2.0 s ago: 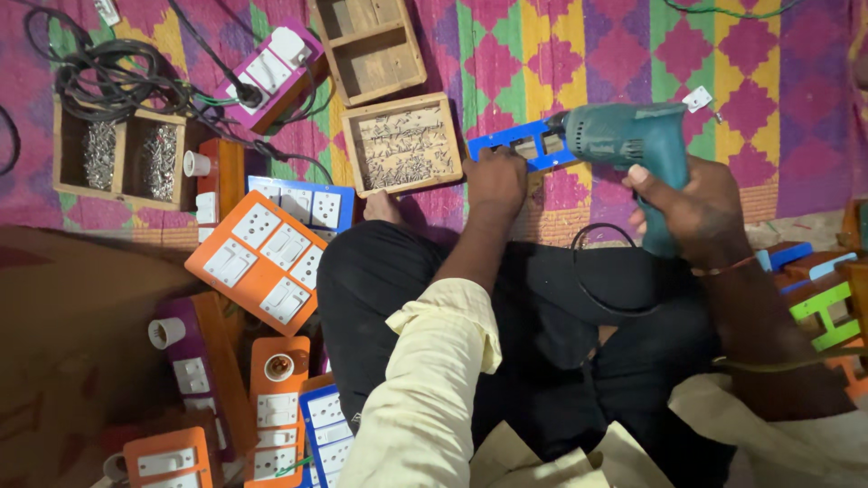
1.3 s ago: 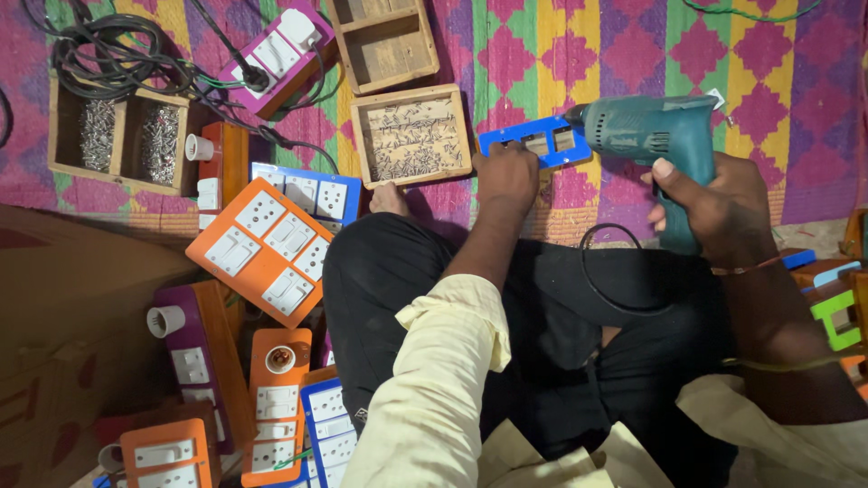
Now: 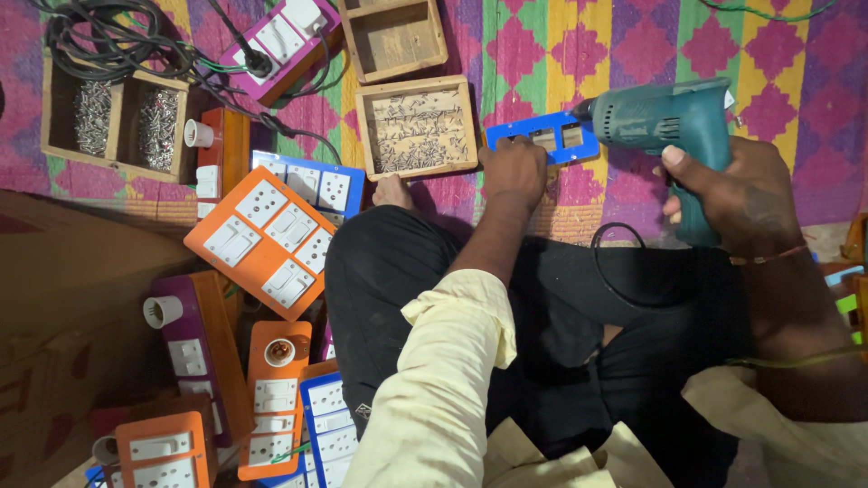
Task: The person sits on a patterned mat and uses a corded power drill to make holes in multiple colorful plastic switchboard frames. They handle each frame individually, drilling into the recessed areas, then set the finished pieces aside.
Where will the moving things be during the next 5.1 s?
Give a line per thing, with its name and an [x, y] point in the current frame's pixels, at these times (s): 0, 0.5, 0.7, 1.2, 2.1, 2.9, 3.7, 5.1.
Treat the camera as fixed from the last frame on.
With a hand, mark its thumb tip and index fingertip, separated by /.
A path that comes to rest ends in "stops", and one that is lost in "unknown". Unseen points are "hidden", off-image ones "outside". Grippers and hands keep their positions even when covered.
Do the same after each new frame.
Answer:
teal corded power drill: [670, 122] [671, 120] [670, 120] [661, 95] [687, 181] [632, 199] stops
left hand: [533, 159]/[530, 161] [533, 160]/[532, 161] [534, 159]/[532, 162] [535, 161]/[534, 163] [521, 131]/[529, 117] [517, 173]/[507, 136] stops
right hand: [671, 156]/[672, 166] [670, 153]/[673, 163] [665, 154]/[670, 165] [647, 132]/[674, 139] [691, 220]/[680, 222] [636, 237]/[639, 241] stops

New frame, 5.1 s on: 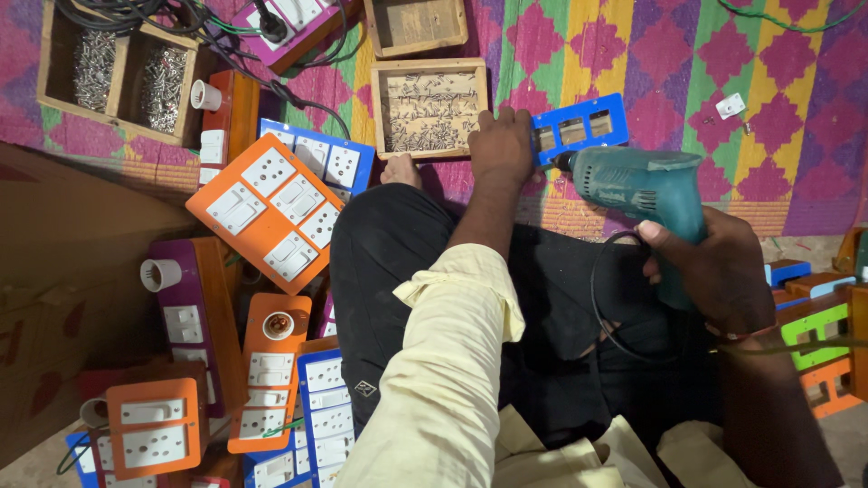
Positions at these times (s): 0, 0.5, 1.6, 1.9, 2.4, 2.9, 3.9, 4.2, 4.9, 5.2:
teal corded power drill: [644, 187] [639, 181] [640, 173] [633, 162] [632, 158] [630, 158] [632, 156] [632, 154] [635, 161] [633, 161]
blue plastic switchboard frame: [571, 130] [572, 131] [562, 137] stops
left hand: [530, 160]/[521, 128] [526, 139]/[523, 123] [529, 134]/[525, 119] [530, 133]/[527, 119] [530, 135]/[528, 123] [532, 141]/[529, 125] [532, 137]/[529, 122] stops
right hand: [645, 228]/[651, 233] [634, 223]/[644, 221] [631, 213]/[630, 213] [624, 202]/[626, 206] [631, 198]/[629, 201] [629, 196]/[630, 203] [629, 195]/[630, 202] [632, 193]/[635, 196] [634, 202]/[636, 209] [633, 200]/[634, 207]

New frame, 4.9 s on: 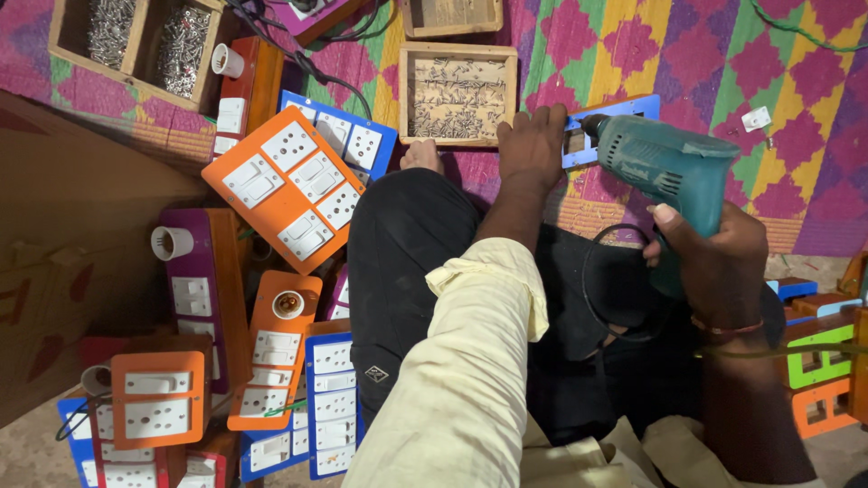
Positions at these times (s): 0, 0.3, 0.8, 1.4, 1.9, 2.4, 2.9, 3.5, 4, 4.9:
teal corded power drill: [669, 165] [667, 165] [671, 158] [661, 163] [731, 206] [774, 269] [761, 265] [781, 269] [789, 269] [789, 267]
blue plastic switchboard frame: [580, 138] [579, 138] [586, 143] [585, 161] [604, 131] [618, 113] [620, 115] [649, 155] [646, 158] [642, 162]
wooden box with orange sides: hidden hidden hidden hidden [612, 133] [663, 129] stops
left hand: [556, 131]/[558, 115] [558, 131]/[558, 117] [565, 134]/[563, 118] [574, 137]/[579, 118] [559, 144]/[559, 121] [567, 146]/[572, 95] [577, 142]/[578, 103] [592, 174]/[597, 166] [597, 194]/[617, 179] [597, 204]/[612, 195]
right hand: [664, 207]/[663, 214] [664, 205]/[662, 212] [664, 199]/[668, 199] [650, 208]/[658, 208] [727, 247]/[720, 250] [787, 308]/[745, 304] [779, 311]/[738, 288] [794, 309]/[759, 280] [792, 308]/[756, 285] [797, 305]/[760, 280]

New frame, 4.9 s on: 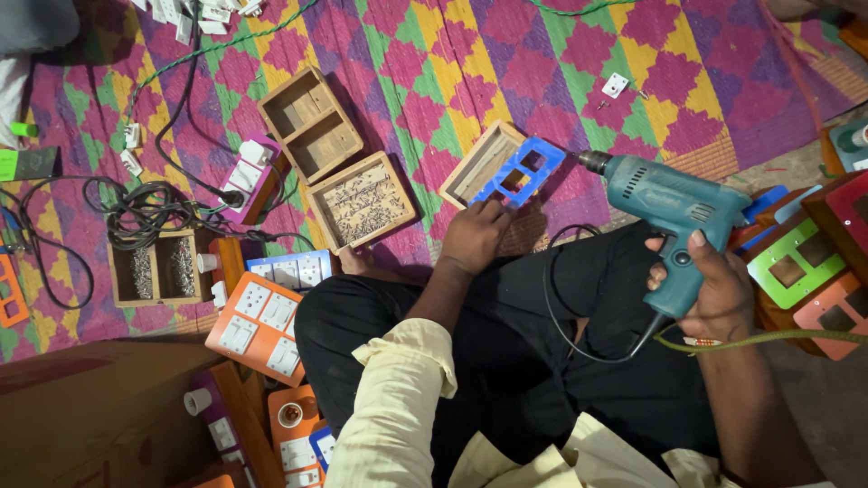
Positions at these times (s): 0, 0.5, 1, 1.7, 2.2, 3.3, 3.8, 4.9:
teal corded power drill: [675, 203] [679, 201] [677, 152] [625, 122] stops
blue plastic switchboard frame: [518, 178] [515, 172] [516, 170] [520, 157] [514, 164] [480, 182] [486, 175] [486, 146]
wooden box with orange sides: [483, 163] [483, 163] [483, 163] [483, 163] [483, 163] [483, 163] [495, 152] [494, 137]
left hand: [503, 227]/[511, 213] [496, 216]/[509, 200] [497, 213]/[490, 171] [486, 195]/[483, 178] [469, 174]/[477, 176] [450, 204]/[440, 190] [477, 207]/[453, 167] [462, 184]/[449, 142]
right hand: [699, 235]/[673, 223] [699, 229]/[677, 218] [711, 168]/[683, 157] [642, 111]/[619, 126] [570, 160]/[578, 139] [564, 173]/[561, 162] [638, 201]/[637, 189] [631, 199]/[628, 191]

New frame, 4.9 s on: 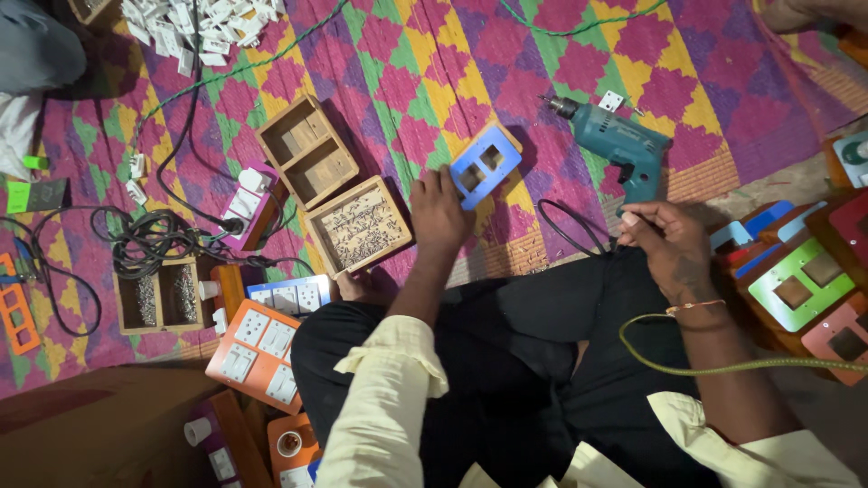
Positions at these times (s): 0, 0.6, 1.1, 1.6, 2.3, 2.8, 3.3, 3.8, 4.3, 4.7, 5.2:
blue plastic switchboard frame: [480, 168] hidden hidden [497, 235] [502, 239] [504, 241] [504, 241] [543, 199] [551, 189] [562, 188] [522, 197]
wooden box with orange sides: [486, 163] [470, 120] [532, 198] [537, 171] [503, 204] [501, 200] [499, 192] [420, 153] [431, 158] [441, 168] [495, 202]
left hand: [458, 206]/[443, 165] [421, 142]/[449, 129] [479, 225]/[508, 219] [498, 233]/[447, 196] [466, 251]/[443, 160] [472, 251]/[448, 166] [470, 241]/[443, 167] [385, 174]/[400, 193] [402, 178]/[411, 189] [406, 180]/[410, 178] [448, 196]/[453, 188]
right hand: [629, 219]/[626, 210] [627, 219]/[624, 210] [638, 208]/[576, 138] [597, 229]/[626, 146] [538, 240]/[547, 163] [533, 240]/[545, 150] [535, 227]/[559, 137] [561, 175]/[560, 159] [592, 162]/[590, 138] [565, 186]/[560, 181] [565, 178]/[558, 199]

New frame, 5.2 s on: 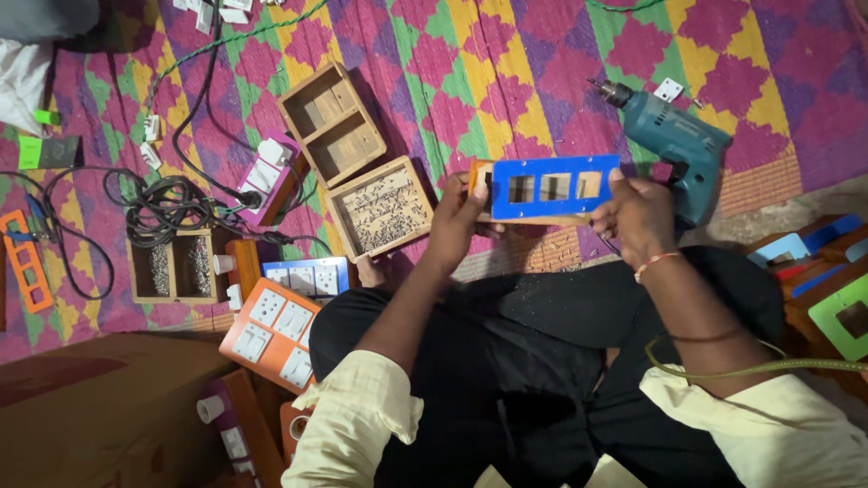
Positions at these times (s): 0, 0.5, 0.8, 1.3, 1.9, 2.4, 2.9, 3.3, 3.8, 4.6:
teal corded power drill: [675, 137] [675, 137] [675, 137] [675, 137] [675, 137] [675, 137] [675, 137] [682, 116] [785, 119] [644, 218]
blue plastic switchboard frame: [555, 187] [534, 190] [469, 151] outside outside outside hidden hidden hidden hidden
wooden box with orange sides: [532, 194] [532, 197] [490, 165] outside outside outside hidden hidden hidden hidden
red switchboard frame on wooden box: hidden hidden outside outside outside [511, 194] [514, 190] [515, 188] stops
left hand: [482, 185]/[487, 176] [484, 191]/[466, 155] [448, 137]/[478, 145] [446, 130]/[434, 104] [465, 265]/[469, 231] [467, 237]/[453, 216] [477, 235]/[461, 183] [474, 226]/[465, 179] [495, 226]/[472, 179] [496, 226]/[474, 190]
right hand: [610, 173]/[599, 195] [567, 201]/[573, 185] [590, 193]/[588, 191] [781, 332]/[791, 323] outside [537, 212]/[524, 143] [684, 165]/[665, 189] [678, 168]/[667, 141] [721, 250]/[731, 215] [648, 278]/[668, 276]

